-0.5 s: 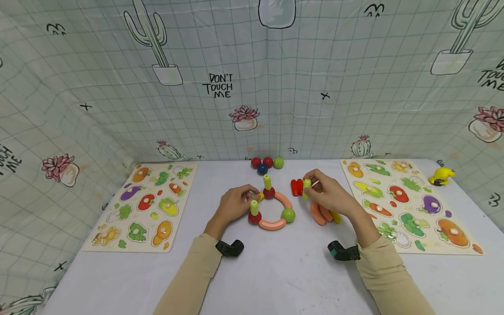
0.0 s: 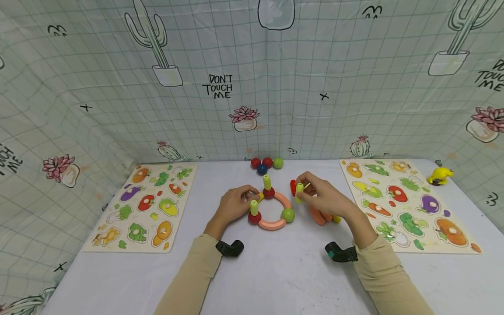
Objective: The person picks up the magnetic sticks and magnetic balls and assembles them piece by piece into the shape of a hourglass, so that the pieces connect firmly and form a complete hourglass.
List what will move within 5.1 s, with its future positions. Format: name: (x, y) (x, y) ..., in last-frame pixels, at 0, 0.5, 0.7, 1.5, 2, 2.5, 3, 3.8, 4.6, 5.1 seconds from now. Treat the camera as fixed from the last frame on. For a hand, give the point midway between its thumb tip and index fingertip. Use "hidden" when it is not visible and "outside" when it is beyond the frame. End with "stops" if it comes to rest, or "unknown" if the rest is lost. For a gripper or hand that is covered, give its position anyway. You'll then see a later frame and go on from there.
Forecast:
light green magnetic stick: (298, 192) (293, 197) (291, 199) (289, 202) stops
right hand: (298, 189) (291, 194) (290, 196) (288, 199) (288, 200) (287, 200) (291, 188) (286, 179) (269, 171) (266, 173)

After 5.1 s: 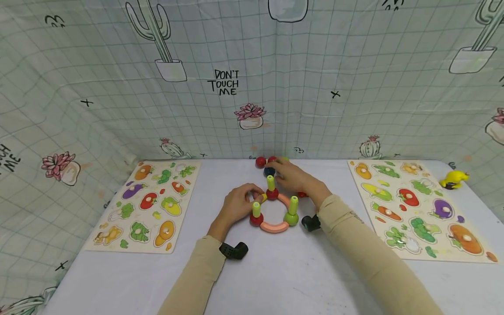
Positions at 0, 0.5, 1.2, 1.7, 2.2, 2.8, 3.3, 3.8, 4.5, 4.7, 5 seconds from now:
blue magnetic ball: (269, 171) (274, 174) (277, 174) (282, 174) (286, 174) (290, 178) (294, 184) (294, 190) stops
left hand: (263, 195) (264, 195) (264, 195) (263, 195) (264, 195) (264, 195) (263, 195) (264, 195) (254, 197) (259, 202) (262, 209)
right hand: (272, 172) (272, 175) (276, 174) (282, 173) (286, 172) (290, 176) (294, 183) (295, 190) (292, 204) (291, 208) (291, 208)

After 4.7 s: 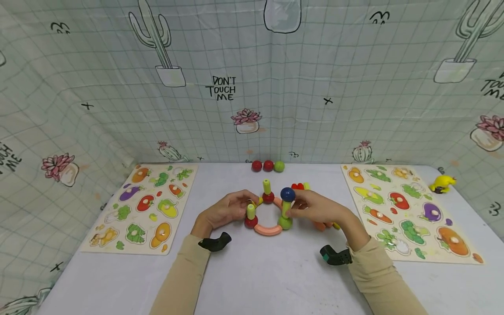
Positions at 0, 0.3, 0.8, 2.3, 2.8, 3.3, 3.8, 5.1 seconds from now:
blue magnetic ball: (287, 194) (288, 195) (283, 195) (269, 198) stops
light green magnetic stick: (251, 212) (252, 213) (256, 211) (258, 212) stops
left hand: (254, 204) (257, 210) (259, 209) (261, 201) (265, 190) (267, 193) stops
right hand: (286, 210) (286, 210) (284, 210) (276, 214) stops

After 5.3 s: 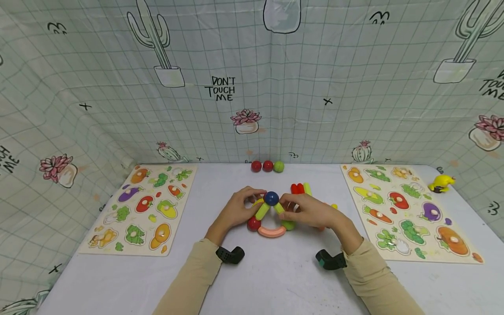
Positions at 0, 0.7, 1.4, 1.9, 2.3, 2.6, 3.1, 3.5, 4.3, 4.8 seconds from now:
light green magnetic stick: (307, 188) (307, 188) (307, 188) (307, 188) (308, 190) (309, 190) (312, 182) (302, 176) (288, 180) (283, 183)
right hand: (280, 214) (286, 207) (301, 185) (306, 189) (307, 190) (308, 190) (311, 180) (304, 170) (291, 174) (286, 178)

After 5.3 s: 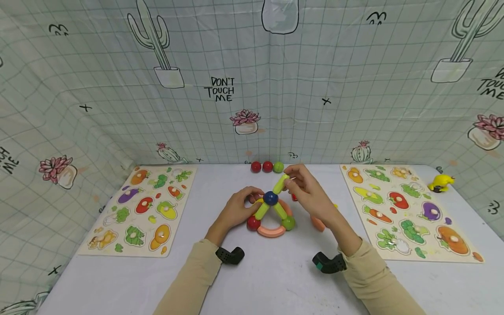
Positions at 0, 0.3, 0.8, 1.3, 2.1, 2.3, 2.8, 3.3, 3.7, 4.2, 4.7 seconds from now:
light green magnetic stick: (280, 211) (276, 209) (277, 206) (277, 205) (277, 204) (277, 204) (277, 200) stops
light green magnetic stick: (280, 184) (273, 182) (273, 181) (272, 180) (271, 179) (271, 179) (266, 178) stops
red magnetic stick: (301, 192) (301, 192) (301, 192) (301, 192) (305, 191) (304, 191) (306, 191) (305, 192) (307, 190) (302, 184) (297, 181)
light green magnetic stick: (261, 211) (257, 212) (259, 212) (259, 211) (260, 211) (260, 212) (267, 212) (271, 213) (274, 214) stops
right hand: (286, 176) (292, 175) (295, 190) (296, 192) (303, 190) (303, 192) (304, 192) (305, 192) (304, 190) (303, 180) (299, 176)

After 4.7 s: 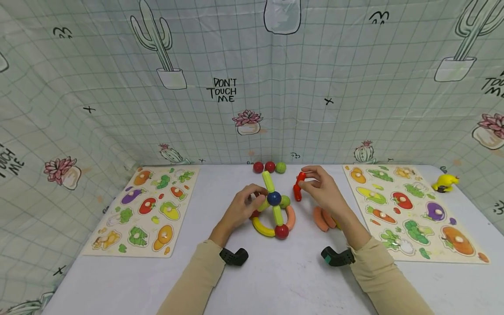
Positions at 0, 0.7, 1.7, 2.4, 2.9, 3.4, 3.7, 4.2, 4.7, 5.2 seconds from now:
red magnetic stick: (299, 181) (289, 180) (282, 182) stops
left hand: (269, 195) (280, 197) (278, 198) stops
right hand: (302, 176) (293, 174) (285, 177) (283, 177) (283, 177) (285, 174) (289, 171) (291, 173) (287, 174) (285, 171)

